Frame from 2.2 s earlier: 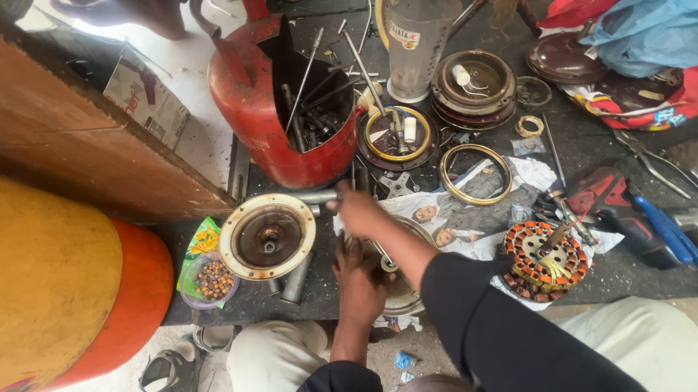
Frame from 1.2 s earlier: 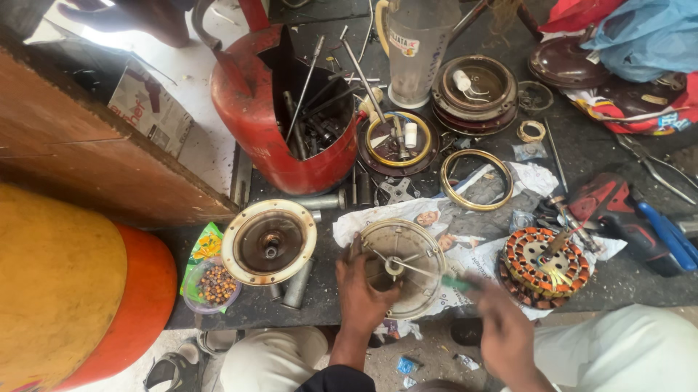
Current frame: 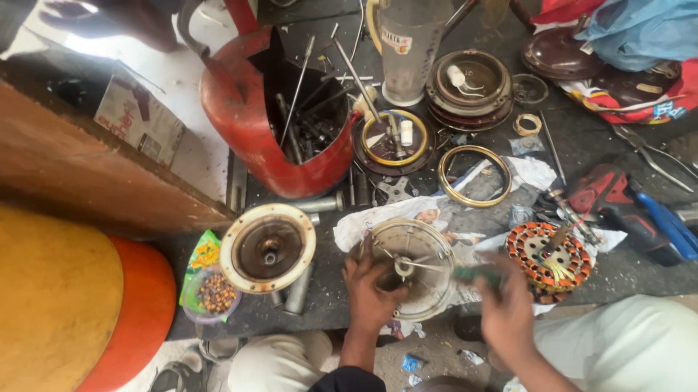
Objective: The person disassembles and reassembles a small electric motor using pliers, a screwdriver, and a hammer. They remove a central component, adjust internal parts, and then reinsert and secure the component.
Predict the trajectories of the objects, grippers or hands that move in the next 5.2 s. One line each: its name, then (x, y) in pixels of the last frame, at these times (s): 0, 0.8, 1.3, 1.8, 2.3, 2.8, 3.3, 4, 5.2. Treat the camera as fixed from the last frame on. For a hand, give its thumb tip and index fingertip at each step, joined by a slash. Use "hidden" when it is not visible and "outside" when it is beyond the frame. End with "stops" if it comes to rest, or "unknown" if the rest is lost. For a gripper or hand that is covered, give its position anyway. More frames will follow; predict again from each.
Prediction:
green-handled screwdriver: (454, 271) (456, 280) (351, 320) (533, 266) (536, 273) (501, 273) (474, 246) (467, 232) (467, 232)
metal bearing puller with cross handle: (404, 266) (404, 264) (405, 259) (463, 321) (458, 276) (420, 277) (390, 263) (399, 274) (446, 286)
left hand: (407, 289)/(399, 261) (406, 286)/(400, 257) (407, 268)/(401, 249) (406, 276)/(405, 259) (462, 298)/(437, 255) (437, 279)/(425, 266) (400, 260)/(396, 254) (413, 282)/(396, 245) (416, 279)/(418, 279)
right hand: (482, 282)/(488, 259) (467, 298)/(467, 277) (363, 312)/(359, 299) (571, 251)/(542, 254) (582, 256)/(555, 256) (544, 249)/(517, 249) (479, 249)/(497, 215) (473, 287)/(479, 263) (466, 275)/(456, 261)

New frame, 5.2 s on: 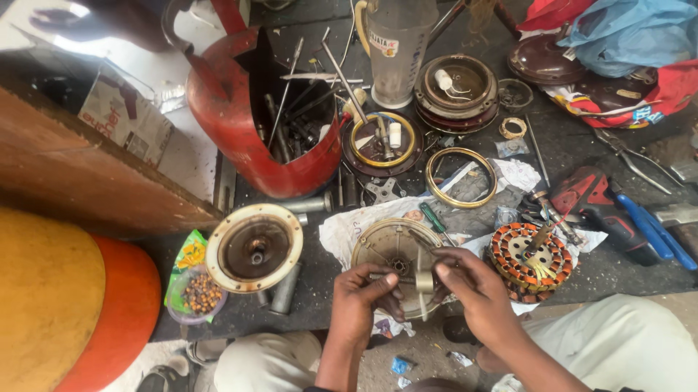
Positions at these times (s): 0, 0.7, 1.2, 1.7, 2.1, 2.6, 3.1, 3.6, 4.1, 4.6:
metal bearing puller with cross handle: (422, 282) (417, 283) (416, 282) (409, 292) (412, 288) (398, 255) (412, 257) (403, 266) (399, 263) (398, 260)
thin steel pin: hidden hidden hidden hidden hidden (483, 271) (460, 259) (456, 244) (423, 247) (422, 249)
left hand: (392, 275)/(395, 275) (392, 274)/(394, 275) (393, 274)/(397, 272) (390, 281)/(392, 283) (402, 288)/(400, 283) (398, 246)/(392, 250) (415, 258)/(411, 249) (413, 264)/(405, 249) (406, 264)/(399, 252) (403, 262)/(398, 251)
right hand: (442, 271)/(434, 258) (430, 294)/(435, 268) (460, 264)/(446, 286) (437, 278)/(440, 301) (432, 287)/(424, 281) (473, 272)/(477, 263) (454, 265)/(462, 254) (447, 238)/(448, 222) (422, 237)/(426, 223) (412, 239)/(415, 229)

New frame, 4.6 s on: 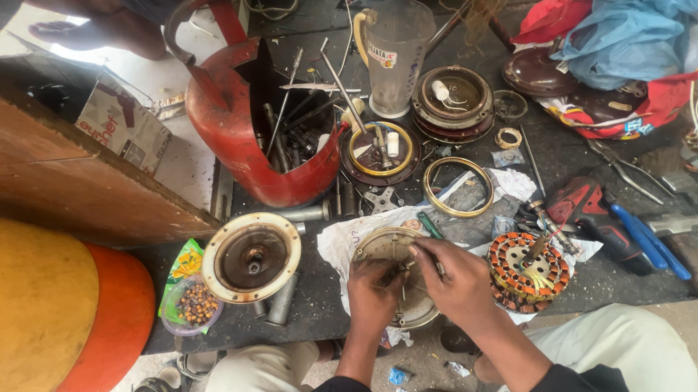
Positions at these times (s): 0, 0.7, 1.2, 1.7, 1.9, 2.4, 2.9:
metal bearing puller with cross handle: (399, 272) (396, 276) (398, 274) (396, 282) (402, 291) (399, 273) (388, 277)
thin steel pin: (425, 262) (399, 267) hidden hidden hidden hidden hidden
right hand: (415, 252)/(418, 242) (405, 267)/(404, 258) (410, 273)/(406, 256) (417, 294)/(401, 261) (415, 298)/(401, 268) (377, 193)/(420, 143) (369, 206)/(401, 166)

